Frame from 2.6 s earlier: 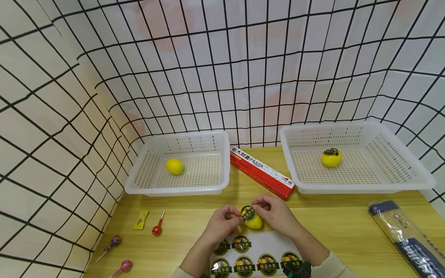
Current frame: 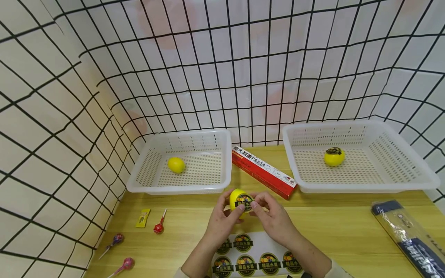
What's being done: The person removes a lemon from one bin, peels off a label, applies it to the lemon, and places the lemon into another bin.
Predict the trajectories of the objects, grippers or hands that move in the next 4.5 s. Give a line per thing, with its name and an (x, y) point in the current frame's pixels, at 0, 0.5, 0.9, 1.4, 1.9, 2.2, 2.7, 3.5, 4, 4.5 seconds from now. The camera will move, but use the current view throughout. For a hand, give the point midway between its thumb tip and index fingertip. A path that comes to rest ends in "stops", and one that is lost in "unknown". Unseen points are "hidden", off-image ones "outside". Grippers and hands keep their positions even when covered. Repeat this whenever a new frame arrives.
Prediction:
yellow lemon: (239, 202) (241, 204) (241, 204) (243, 204) (252, 207) (252, 210) (243, 216) (245, 218) stops
round black fruit sticker: (244, 203) (244, 204) (244, 204) (246, 205) (256, 210) (254, 212) (243, 222) (246, 220) (248, 219) (246, 223)
left hand: (243, 196) (243, 198) (243, 198) (245, 199) (252, 204) (251, 204) (256, 211) (243, 210) (256, 217) (256, 223)
right hand: (254, 204) (255, 203) (256, 203) (255, 200) (251, 199) (258, 195) (249, 205) (250, 203) (250, 203) (246, 209)

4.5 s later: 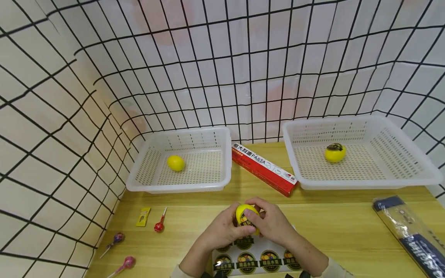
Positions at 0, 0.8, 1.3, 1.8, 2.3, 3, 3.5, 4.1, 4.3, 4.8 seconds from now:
yellow lemon: (247, 217) (250, 215) (250, 216) (251, 215) (268, 195) (307, 156) (316, 157) (321, 162) (320, 165) (319, 159)
round black fruit sticker: (246, 221) (253, 218) (250, 219) (253, 217) (278, 201) (329, 161) (334, 160) (339, 164) (337, 168) (324, 159)
left hand: (256, 221) (252, 216) (251, 212) (251, 208) (265, 189) (306, 156) (320, 155) (327, 160) (326, 159) (309, 168)
right hand: (247, 207) (254, 199) (257, 201) (321, 186) (361, 176) stops

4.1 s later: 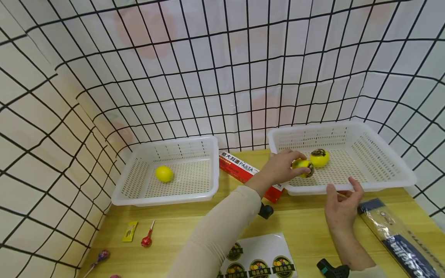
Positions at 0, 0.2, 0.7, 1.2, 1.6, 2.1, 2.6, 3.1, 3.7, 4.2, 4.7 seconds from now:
round black fruit sticker: (310, 170) (308, 174) (299, 160) stops
left hand: (311, 165) (309, 164) (293, 173) (256, 200) (208, 191) (178, 168) (174, 152) (173, 159) (173, 168) (171, 174) (173, 175)
right hand: (343, 180) (343, 180) (342, 181) (302, 192) (261, 202) (220, 191) (212, 179) stops

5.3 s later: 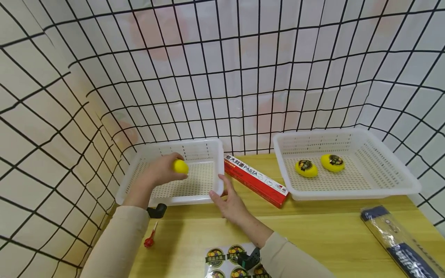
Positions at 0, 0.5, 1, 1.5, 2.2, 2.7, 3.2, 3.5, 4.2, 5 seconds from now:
yellow lemon: (179, 167) (185, 192) (216, 223) (252, 217) (270, 214) stops
round black fruit sticker: (236, 254) (236, 254) (236, 254) (236, 254) (236, 254) (244, 255) (242, 243) (245, 222) (251, 223) (271, 207)
white sticker sheet: (245, 263) (245, 263) (245, 263) (255, 271) (255, 269) (257, 268) (257, 267) (264, 265) stops
left hand: (189, 169) (193, 188) (223, 217) (254, 208) (240, 250) (239, 256) (239, 255) (246, 234) (248, 229) (265, 208)
right hand: (217, 182) (228, 195) (243, 249) (247, 254) (248, 252) (249, 250) (249, 236) (255, 225) (260, 219) (280, 207)

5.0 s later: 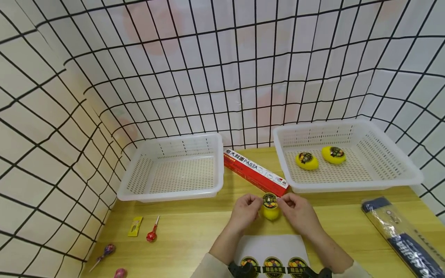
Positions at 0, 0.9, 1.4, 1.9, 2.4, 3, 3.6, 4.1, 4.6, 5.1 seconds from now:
yellow lemon: (271, 209) (271, 209) (271, 209) (269, 209) (278, 211) (270, 216) (272, 218) (265, 201) (280, 208) (278, 209)
round black fruit sticker: (270, 201) (270, 201) (270, 203) (269, 206) (276, 216) (269, 220) (273, 220) (269, 201) (281, 208) (279, 211)
left hand: (265, 202) (266, 202) (266, 201) (265, 203) (274, 206) (280, 216) (273, 210) (267, 196) (282, 210) (281, 210)
right hand: (280, 201) (280, 202) (280, 204) (275, 205) (274, 204) (277, 211) (279, 208) (284, 194) stops

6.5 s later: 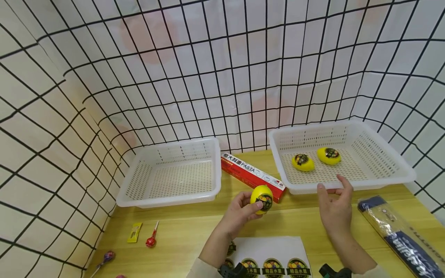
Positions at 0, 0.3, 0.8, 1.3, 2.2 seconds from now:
yellow lemon: (261, 198) (262, 198) (276, 184) (298, 160) (300, 175)
round black fruit sticker: (264, 202) (264, 202) (281, 186) (305, 163) (304, 177)
left hand: (263, 199) (264, 197) (280, 182) (306, 159) (306, 174)
right hand: (331, 179) (343, 175) stops

